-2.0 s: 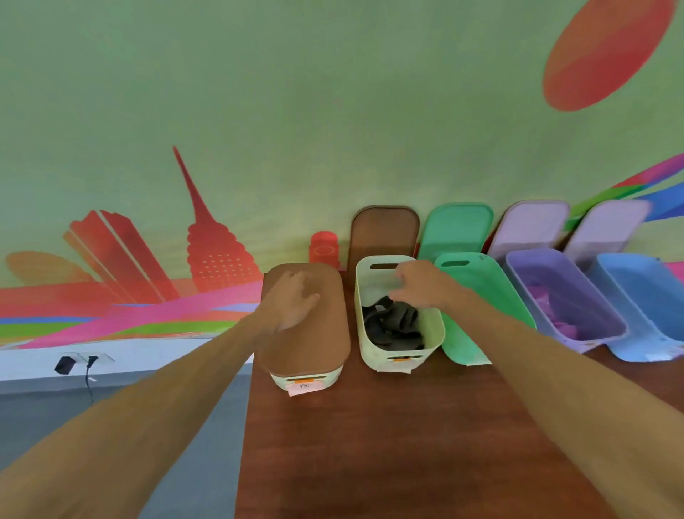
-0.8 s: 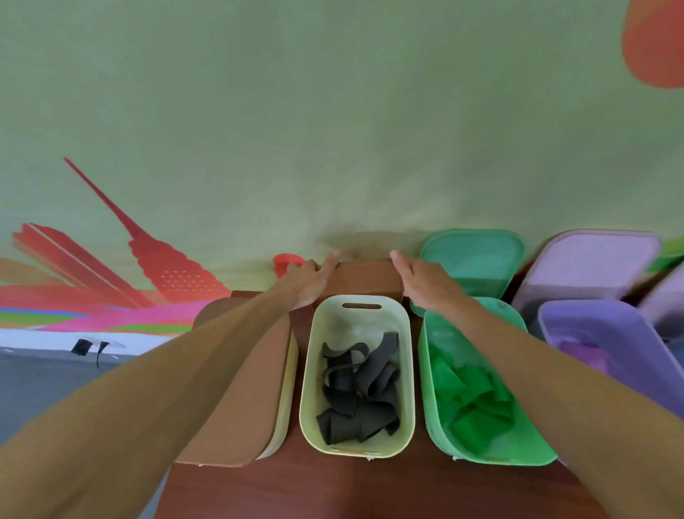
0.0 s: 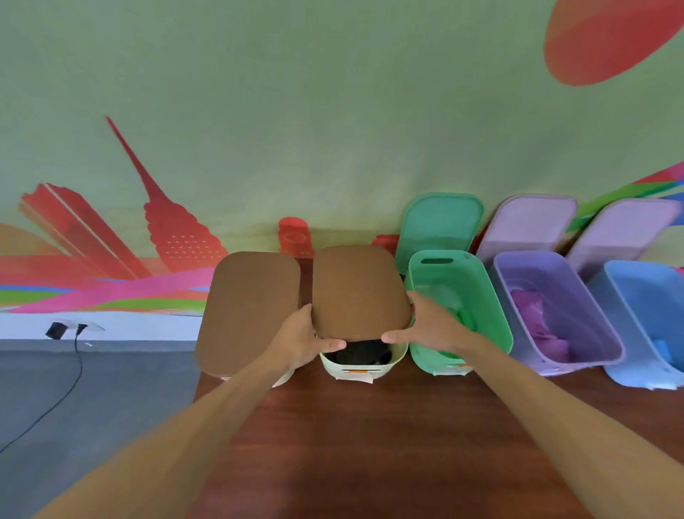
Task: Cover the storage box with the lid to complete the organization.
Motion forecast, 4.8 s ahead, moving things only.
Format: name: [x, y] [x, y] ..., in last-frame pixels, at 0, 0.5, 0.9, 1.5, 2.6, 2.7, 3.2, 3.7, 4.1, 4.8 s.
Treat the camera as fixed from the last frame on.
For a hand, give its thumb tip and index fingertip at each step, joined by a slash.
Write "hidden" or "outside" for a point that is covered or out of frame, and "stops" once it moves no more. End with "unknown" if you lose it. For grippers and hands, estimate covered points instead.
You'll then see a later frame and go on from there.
brown lid: [359, 292] [362, 306] [360, 309] [366, 312] stops
green lid: [439, 229] [439, 229] [439, 229] [439, 229] [442, 231] [440, 235] [455, 252] [453, 292] [455, 301] [466, 307]
left hand: [342, 345]/[325, 321] [342, 360]/[320, 332] [340, 362]/[314, 339] [356, 300]/[363, 282] [441, 188]/[412, 202] [438, 201]/[406, 218] [466, 243]/[433, 265] [454, 351]/[424, 317] [460, 362]/[429, 327] [457, 324]/[430, 298]
right hand: [379, 341]/[387, 302] [381, 367]/[403, 317] [379, 368]/[403, 318] [447, 303]/[453, 262] [481, 197]/[495, 215] [477, 203]/[495, 226] [499, 236]/[500, 248] [492, 337]/[485, 306] [492, 359]/[493, 322] [521, 328]/[526, 309]

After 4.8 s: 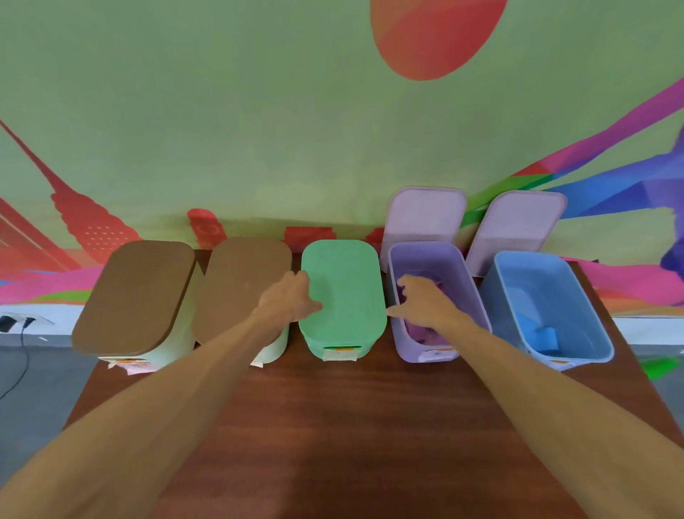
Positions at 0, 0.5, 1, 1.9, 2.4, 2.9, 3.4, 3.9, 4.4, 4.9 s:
pale pink lid: [423, 222] [423, 222] [425, 220] [437, 252] [441, 291] [437, 296] [438, 300] [437, 302] [435, 295] [444, 297]
left hand: [321, 304]/[305, 281] [385, 221]/[368, 206] [417, 204]/[398, 189] [427, 254]/[415, 262] [425, 333]/[402, 318] [424, 348]/[401, 331] [422, 355]/[406, 335] [417, 352]/[405, 337] [412, 338]/[398, 325] [461, 270]/[443, 258]
right hand: [386, 309]/[398, 292] [473, 223]/[473, 218] [468, 202]/[469, 196] [480, 251]/[480, 250] [481, 334]/[485, 308] [485, 349]/[483, 318] [480, 355]/[488, 320] [484, 345]/[489, 320] [477, 335]/[485, 314] [532, 288]/[536, 279]

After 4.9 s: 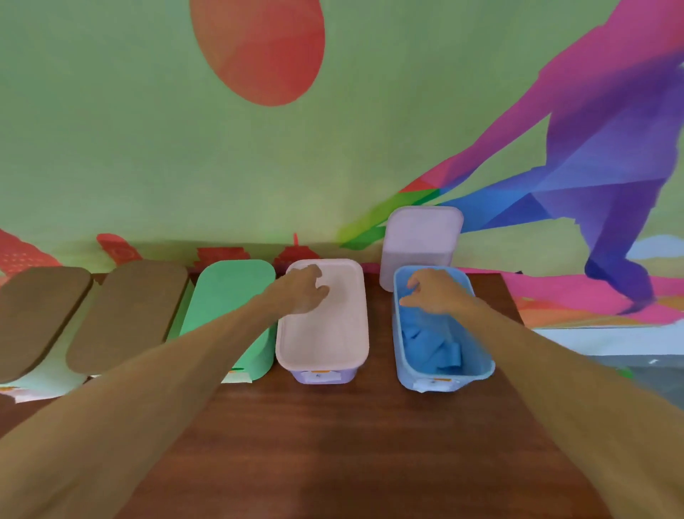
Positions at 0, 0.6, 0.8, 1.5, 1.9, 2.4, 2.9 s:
pale pink lid: [420, 243] [421, 240] [420, 241] [431, 257] [433, 285] [432, 314] [429, 319]
left hand: [326, 285]/[318, 273] [404, 210]/[395, 197] [406, 212]/[395, 204] [426, 233]/[407, 251] [438, 313]/[405, 297] [413, 354]/[400, 343] [407, 364]/[398, 348]
right hand: [402, 300]/[414, 292] [459, 217]/[458, 202] [452, 206]/[456, 197] [476, 229]/[482, 247] [489, 305]/[491, 295] [486, 360]/[488, 339] [485, 368]/[488, 344]

